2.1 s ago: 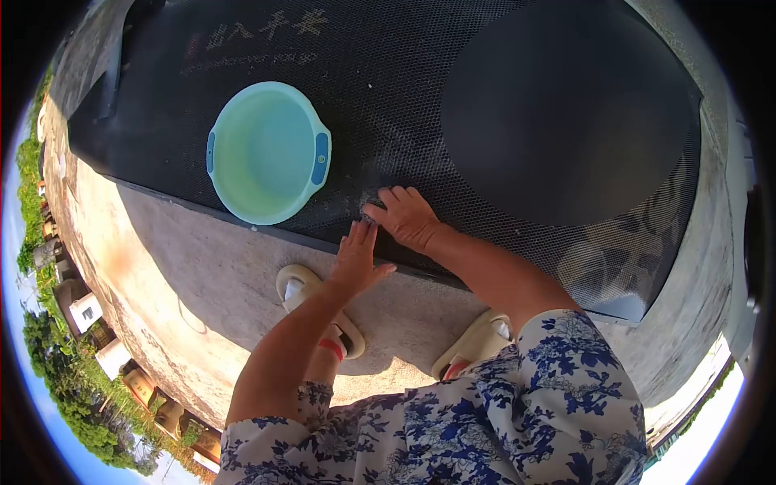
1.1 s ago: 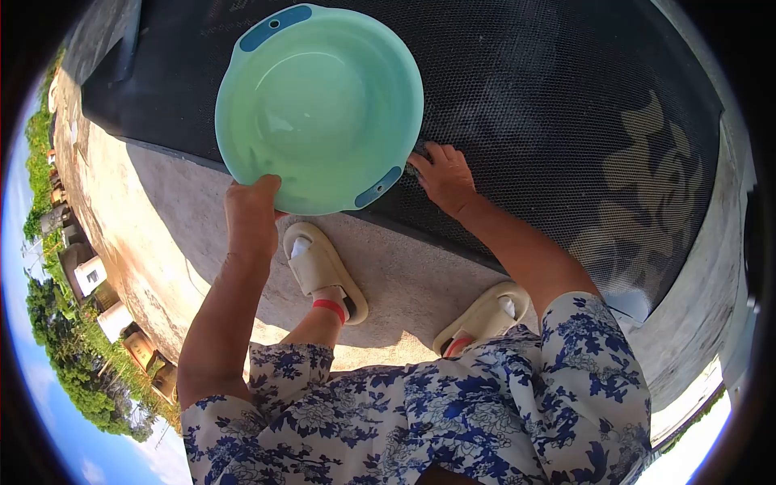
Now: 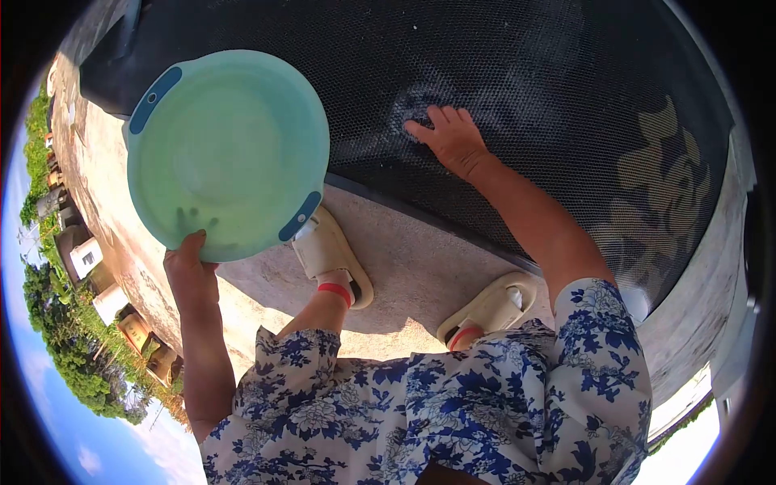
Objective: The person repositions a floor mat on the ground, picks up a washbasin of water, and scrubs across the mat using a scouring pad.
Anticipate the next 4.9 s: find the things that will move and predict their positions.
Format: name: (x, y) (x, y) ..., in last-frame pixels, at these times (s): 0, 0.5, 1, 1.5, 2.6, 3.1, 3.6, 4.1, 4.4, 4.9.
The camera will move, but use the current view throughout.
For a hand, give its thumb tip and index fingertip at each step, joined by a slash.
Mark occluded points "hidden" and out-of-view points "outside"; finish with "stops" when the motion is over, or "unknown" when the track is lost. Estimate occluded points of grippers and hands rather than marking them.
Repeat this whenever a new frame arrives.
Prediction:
mint green plastic washbasin: (227, 155) (302, 112) (222, 108) (166, 164) (167, 190) (175, 204) (181, 211) (181, 216) (184, 205) (193, 190)
gray steel scouring pad: (418, 125) (391, 139) (420, 87) (394, 132) (390, 172) (390, 134) (395, 117) (303, 115) (400, 195) (398, 171)
left hand: (200, 231)/(198, 218) (232, 205)/(209, 158) (178, 219)/(166, 198) (161, 249)/(151, 237) (176, 250)/(173, 242) (185, 256)/(186, 251) (189, 264)/(191, 259) (194, 272)/(191, 267) (192, 263)/(188, 254) (195, 253)/(192, 241)
right hand: (434, 130)/(410, 121) (395, 152)/(374, 140) (432, 99)/(409, 83) (406, 138)/(382, 136) (401, 179)/(379, 172) (395, 152)/(380, 139) (402, 131)/(386, 116) (311, 126)/(295, 126) (406, 199)/(388, 203) (409, 181)/(390, 181)

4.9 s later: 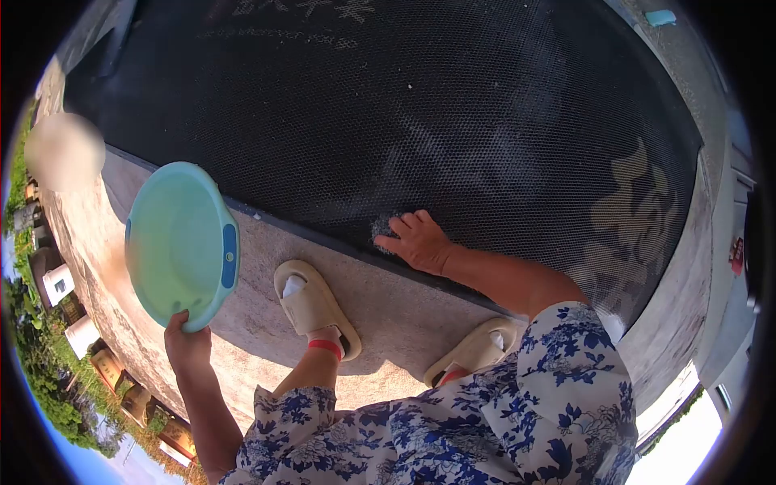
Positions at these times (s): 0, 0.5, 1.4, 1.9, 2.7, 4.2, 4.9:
mint green plastic washbasin: (182, 246) (187, 239) (183, 228) (184, 221) (181, 253) (142, 257) (175, 284)
gray steel scouring pad: (387, 232) (503, 112) (562, 122) (490, 144) (468, 60) (457, 139) (316, 104)
left hand: (183, 310)/(179, 295) (187, 303)/(184, 288) (182, 296)/(181, 283) (182, 290)/(179, 274) (184, 316)/(181, 301) (149, 324)/(139, 309) (182, 340)/(175, 332)
right hand: (398, 241)/(379, 242) (499, 128)/(499, 104) (554, 136)/(560, 116) (500, 156)/(483, 141) (474, 74)/(463, 56) (450, 157)/(449, 131) (317, 118)/(304, 108)

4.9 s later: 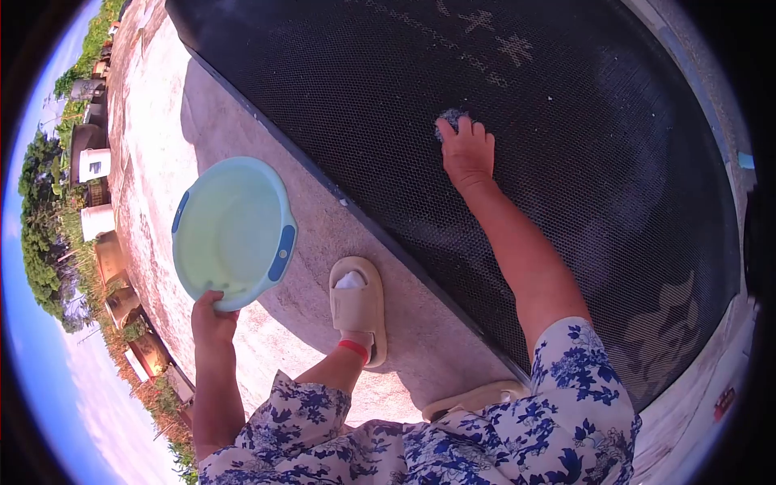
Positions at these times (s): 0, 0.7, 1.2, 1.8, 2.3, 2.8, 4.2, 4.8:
mint green plastic washbasin: (233, 233) (247, 212) (273, 207) (263, 188) (192, 194) (228, 241) (137, 251) (148, 240)
gray steel scouring pad: (452, 125) (428, 230) (539, 245) (544, 296) (600, 285) (641, 254) (482, 217) (563, 254)
left hand: (219, 292)/(212, 279) (229, 278)/(223, 258) (249, 271)/(255, 264) (233, 258)/(236, 238) (171, 302)/(175, 268) (222, 384)/(214, 326) (161, 393)/(158, 333) (163, 394)/(162, 325)
right hand: (448, 138)/(439, 123) (439, 233)/(424, 229) (535, 259)/(529, 243) (536, 308)/(534, 293) (589, 294)/(598, 280) (631, 256)/(645, 248) (476, 230)/(473, 213) (554, 271)/(561, 253)

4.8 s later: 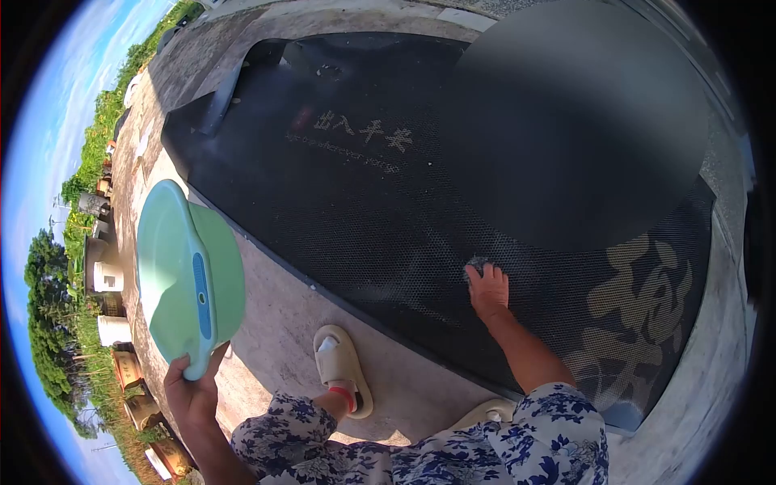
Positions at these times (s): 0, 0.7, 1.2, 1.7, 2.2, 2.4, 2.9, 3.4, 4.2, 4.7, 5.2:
mint green plastic washbasin: (190, 276) (188, 292) (183, 304) (187, 299) (190, 284) (192, 280) (202, 283) (194, 289) (203, 289) (196, 301) (188, 304)
gray steel scouring pad: (478, 269) (409, 229) (416, 168) (450, 167) (439, 294) (508, 220) (464, 267) (402, 293) (447, 252) (461, 247) (394, 288)
left hand: (184, 358)/(190, 332) (182, 358)/(201, 341) (177, 368)/(191, 353) (178, 356)/(196, 340) (174, 356)/(197, 343) (174, 355)/(194, 338) (185, 357)/(206, 340) (181, 358)/(198, 340) (192, 363)/(210, 342) (189, 373)/(205, 351) (178, 374)/(195, 354)
right hand: (477, 285)/(474, 269) (410, 239)/(403, 228) (415, 179)/(411, 166) (453, 182)/(438, 169) (444, 309)/(428, 307) (519, 233)/(503, 216) (474, 280)/(457, 273) (411, 294)/(397, 292) (454, 240)/(449, 230) (466, 257)/(470, 233) (396, 297)/(393, 283)

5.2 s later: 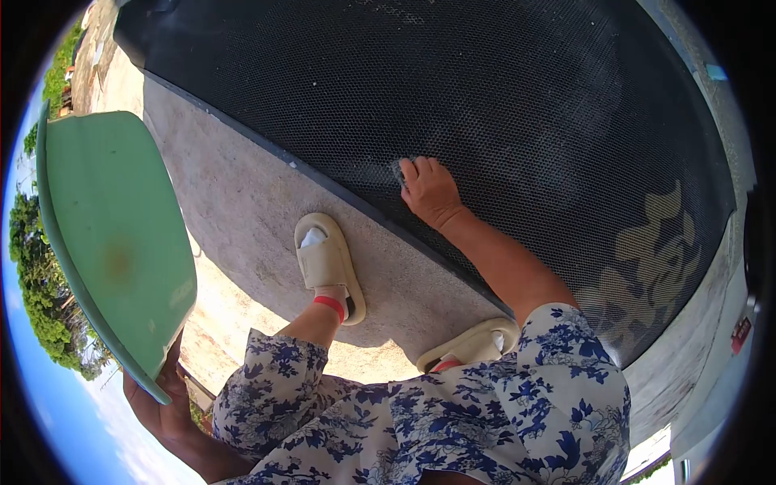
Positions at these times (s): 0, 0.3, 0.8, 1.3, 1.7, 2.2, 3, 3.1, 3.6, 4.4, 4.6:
mint green plastic washbasin: (115, 242) (122, 245) (121, 236) (117, 195) (132, 176) (145, 154) (282, 226) (292, 235) (236, 256) (87, 256) (91, 211)
gray steel scouring pad: (405, 172) (404, 84) (394, 110) (509, 161) (598, 183) (559, 183) (526, 255) (558, 282) (479, 240) (573, 355) (601, 380)
left hand: (127, 353)/(139, 315) (126, 353)/(134, 324) (131, 347)/(144, 313) (328, 270)/(333, 274) (287, 269)/(294, 256) (131, 289)/(163, 244) (239, 293)/(241, 277) (249, 299)/(253, 283) (204, 324)/(211, 294) (81, 327)/(96, 311) (78, 281)/(91, 268)
right hand: (407, 184)/(405, 165) (410, 95)/(408, 78) (407, 114)/(404, 102) (519, 173)/(518, 152) (589, 199)/(601, 181) (560, 199)/(566, 172) (520, 266)/(537, 247) (541, 279)/(562, 274) (472, 242)/(504, 230) (605, 347)/(586, 329) (632, 367)/(609, 353)

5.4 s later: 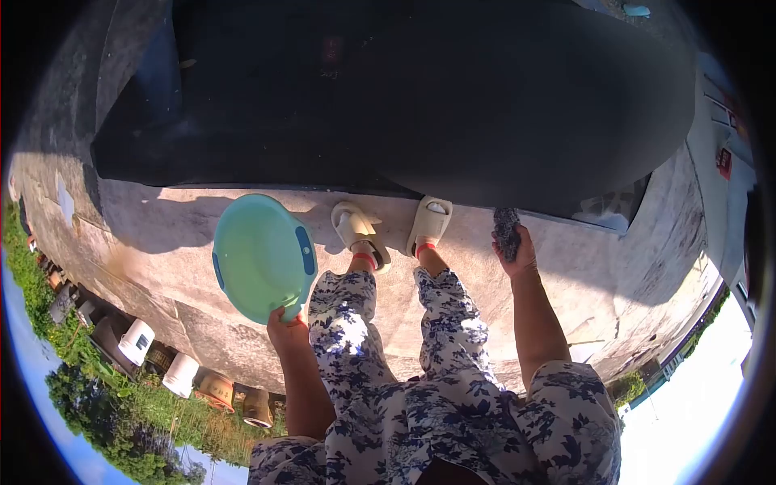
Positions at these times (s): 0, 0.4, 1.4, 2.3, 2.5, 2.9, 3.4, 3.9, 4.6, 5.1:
mint green plastic washbasin: (264, 258) (282, 194) (179, 153) (186, 171) (182, 180) (171, 203) (166, 219) (170, 221) (169, 215) (172, 201)
gray steel scouring pad: (506, 230) (466, 212) (475, 69) (383, 106) (421, 45) (354, 79) (345, 59) (339, 41) (362, 125) (366, 142)
left hand: (279, 305)/(277, 297) (274, 239)/(270, 226) (184, 205)/(184, 200) (212, 212)/(195, 209) (204, 216)/(187, 216) (201, 237)/(191, 243) (199, 250)/(187, 251) (187, 248)/(184, 244) (188, 254)/(186, 249) (194, 245)/(188, 234)
right hand: (518, 224)/(505, 220) (475, 204)/(469, 199) (473, 68)/(483, 65) (384, 107)/(382, 99) (422, 48)/(424, 41) (354, 85)/(348, 79) (347, 64)/(346, 55) (338, 44)/(342, 38) (342, 136)/(338, 130) (370, 148)/(367, 139)

